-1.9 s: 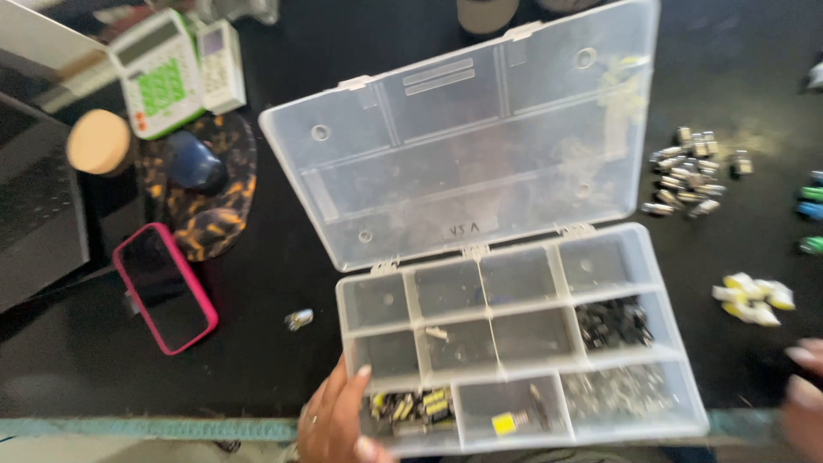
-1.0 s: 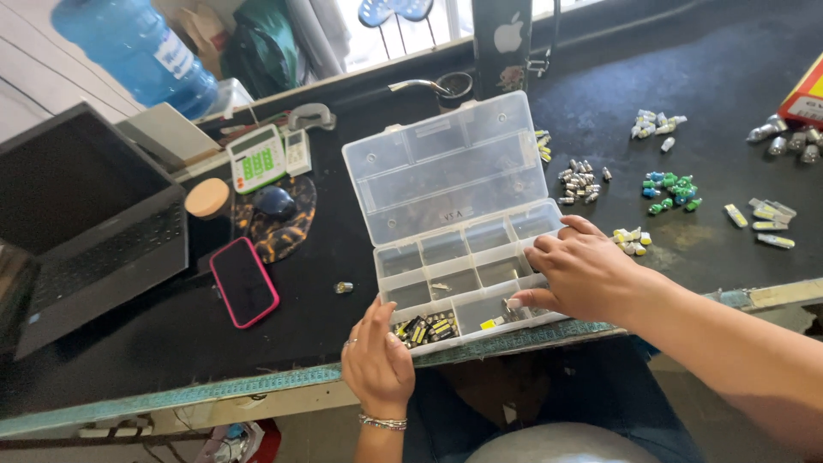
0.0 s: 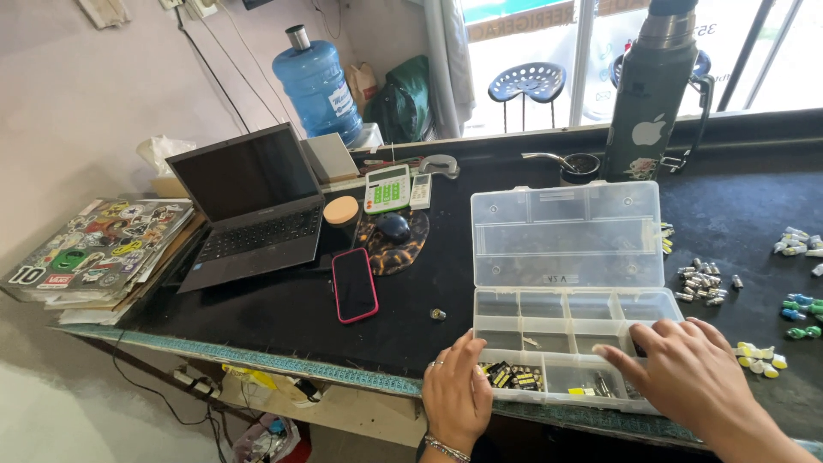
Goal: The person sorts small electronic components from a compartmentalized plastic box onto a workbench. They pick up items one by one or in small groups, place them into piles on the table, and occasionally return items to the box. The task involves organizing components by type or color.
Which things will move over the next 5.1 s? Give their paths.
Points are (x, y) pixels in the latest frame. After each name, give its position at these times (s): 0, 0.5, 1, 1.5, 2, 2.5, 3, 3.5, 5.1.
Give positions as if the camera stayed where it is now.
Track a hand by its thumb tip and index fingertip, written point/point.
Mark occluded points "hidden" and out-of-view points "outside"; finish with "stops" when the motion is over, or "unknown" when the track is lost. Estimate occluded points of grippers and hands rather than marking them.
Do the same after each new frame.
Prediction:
large handful of black bulb sockets: hidden hidden hidden hidden hidden (708, 313) outside hidden hidden
small handful of black bulb sockets: hidden hidden hidden hidden hidden (665, 348) (665, 348) (671, 353) (654, 318)
left hand: (480, 371)/(484, 343) (479, 370)/(484, 345) (478, 371)/(484, 344) (478, 372)/(483, 345) (479, 374)/(484, 343) (486, 365)/(483, 338) (638, 365)/(649, 357) (633, 333)/(657, 359) (665, 329)/(670, 319)
right hand: (601, 353)/(634, 349) (620, 353)/(633, 362) (620, 352)/(632, 366) (623, 340)/(647, 367) (627, 329)/(654, 349) (709, 293)/(697, 316) outside outside unknown

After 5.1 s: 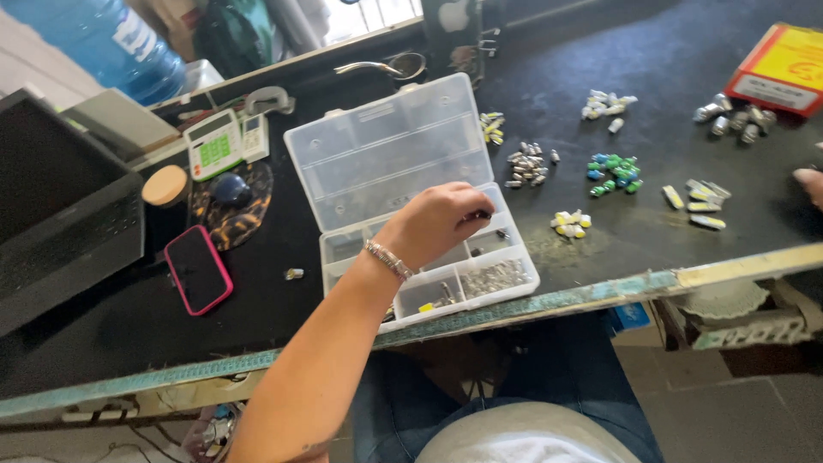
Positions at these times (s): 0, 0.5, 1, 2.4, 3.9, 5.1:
small handful of black bulb sockets: (476, 216) (436, 371) (447, 401) (435, 406) (470, 394) (525, 398)
pinch of black bulb sockets: (500, 235) hidden hidden (484, 254) outside hidden
left hand: (485, 224)/(487, 214) (432, 367)/(435, 359) (447, 381)/(451, 388) (437, 384)/(436, 390) (475, 374)/(475, 381) (490, 339)/(550, 334)

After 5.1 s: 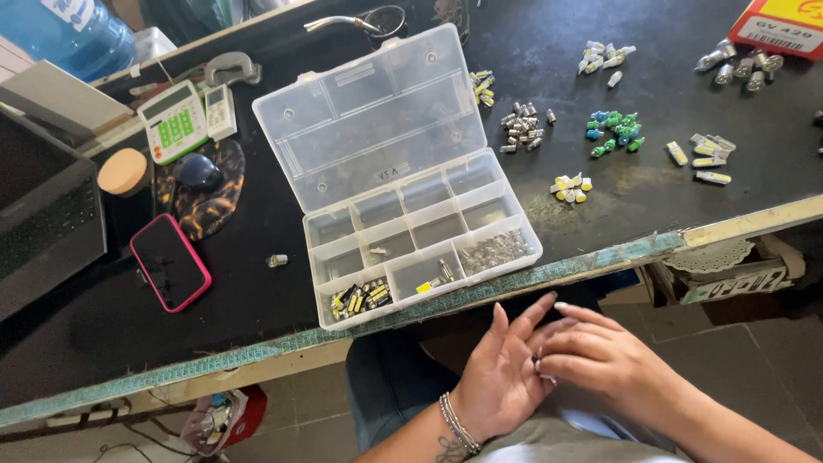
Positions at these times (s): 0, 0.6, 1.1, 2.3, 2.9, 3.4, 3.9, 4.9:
clear plastic compartment box: (399, 184) (399, 184) (399, 184) (399, 182) (424, 188) (406, 178) (392, 177) (395, 179)
left hand: (498, 307)/(559, 297) (460, 353)/(477, 308) (391, 319)/(365, 283) (366, 321)/(341, 320) (359, 342)/(341, 318) (360, 312)/(333, 319) (379, 317)/(340, 284) (410, 338)/(382, 296)
right hand: (560, 373)/(542, 367) outside unknown

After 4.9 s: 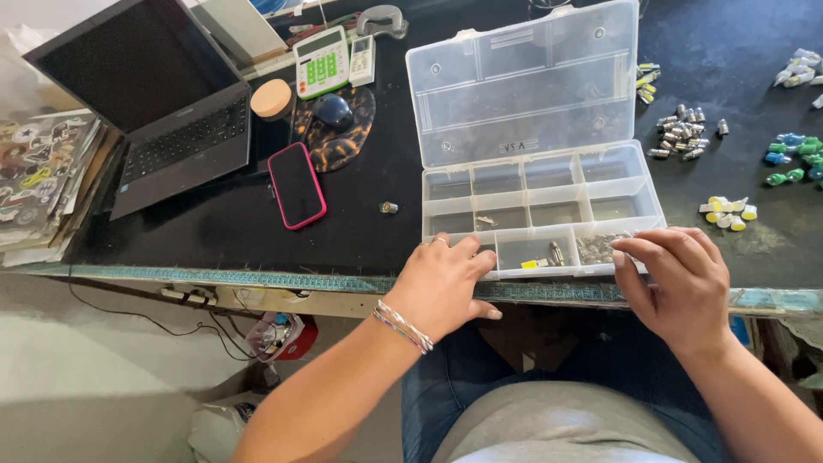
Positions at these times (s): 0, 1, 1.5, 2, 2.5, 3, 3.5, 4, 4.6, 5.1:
clear plastic compartment box: (529, 158) (529, 158) (529, 158) (517, 155) (524, 141) (520, 125) stops
large handful of black and yellow LED bulbs: hidden hidden hidden (465, 257) (448, 234) (488, 296) (512, 288) (533, 285) (555, 265) (566, 264)
left hand: (497, 317)/(480, 269) (474, 275)/(481, 270) (491, 290)/(477, 274) (505, 291)/(465, 269) (487, 226)/(456, 233) (451, 239)/(473, 276) (490, 253)/(506, 269) (530, 264)/(534, 255) (561, 247)/(564, 225) (572, 240)/(577, 225)
right hand: (622, 252)/(619, 245) (609, 257)/(610, 256) (599, 260)/(604, 256) (580, 267)/(592, 257) (569, 253)/(583, 245) (511, 345)/(511, 306) (534, 319)/(525, 304) (636, 274)/(640, 266) (603, 268)/(605, 239) (618, 250)/(618, 238)

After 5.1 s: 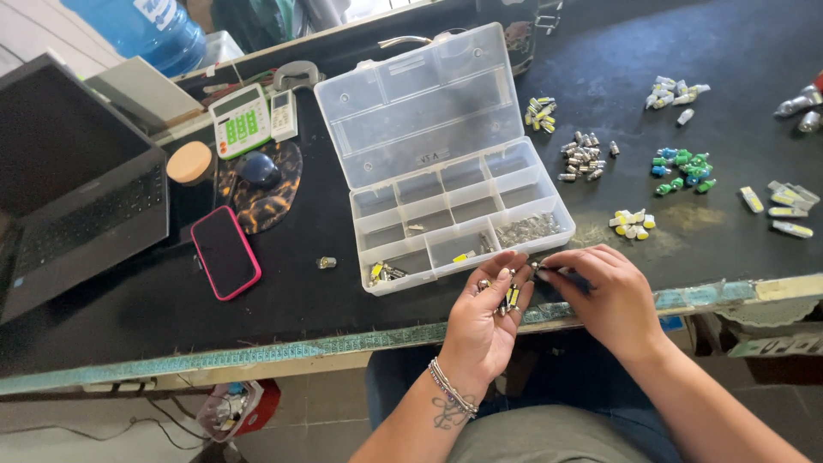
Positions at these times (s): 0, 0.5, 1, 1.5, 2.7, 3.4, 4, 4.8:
large handful of black and yellow LED bulbs: (505, 295) (508, 296) (505, 299) (503, 297) (504, 289) (526, 290) stops
left hand: (507, 271)/(509, 255) (509, 272)/(512, 254) (503, 272)/(504, 255) (493, 267)/(503, 252) (509, 287)/(509, 248) (521, 302)/(531, 254) (534, 311)/(527, 255) (493, 300)/(519, 263)
right hand: (549, 274)/(547, 263) (528, 285)/(526, 277) (520, 298)/(516, 289) (516, 309)/(512, 300) (536, 287)/(530, 284) (531, 293)/(525, 274) (539, 283)/(532, 271) (549, 278)/(535, 261)

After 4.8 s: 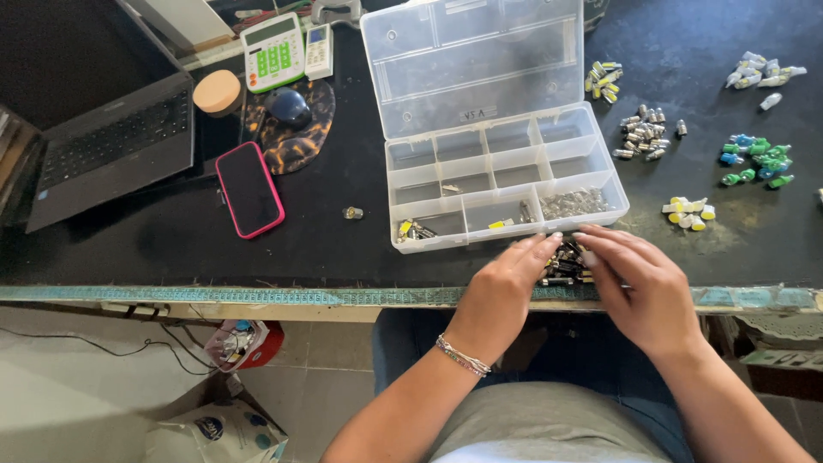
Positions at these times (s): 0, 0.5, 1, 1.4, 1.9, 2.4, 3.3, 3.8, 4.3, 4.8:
clear plastic compartment box: (486, 125) (486, 125) (486, 125) (486, 125) (486, 125) (486, 125) (486, 125) (486, 125) (464, 132) (421, 144)
small handful of yellow and silver LED bulbs: (414, 231) (414, 232) (414, 232) (414, 233) (381, 218) (547, 263) (535, 260) stops
left hand: (524, 274)/(559, 239) (443, 280)/(430, 232) (430, 278)/(419, 244) (446, 271)/(406, 245) (403, 202)/(405, 221) (577, 266)/(543, 264) (519, 285)/(522, 257) (492, 257)/(499, 243) (442, 250)/(449, 236) (415, 266)/(400, 250)
right hand: (591, 259)/(578, 239) (582, 260)/(578, 244) (579, 261)/(577, 250) (580, 265)/(577, 252) (578, 263)/(576, 251) (582, 262)/(578, 249) (600, 257)/(588, 242) (610, 257)/(598, 246) (594, 261)/(584, 247) (587, 258)/(581, 248)

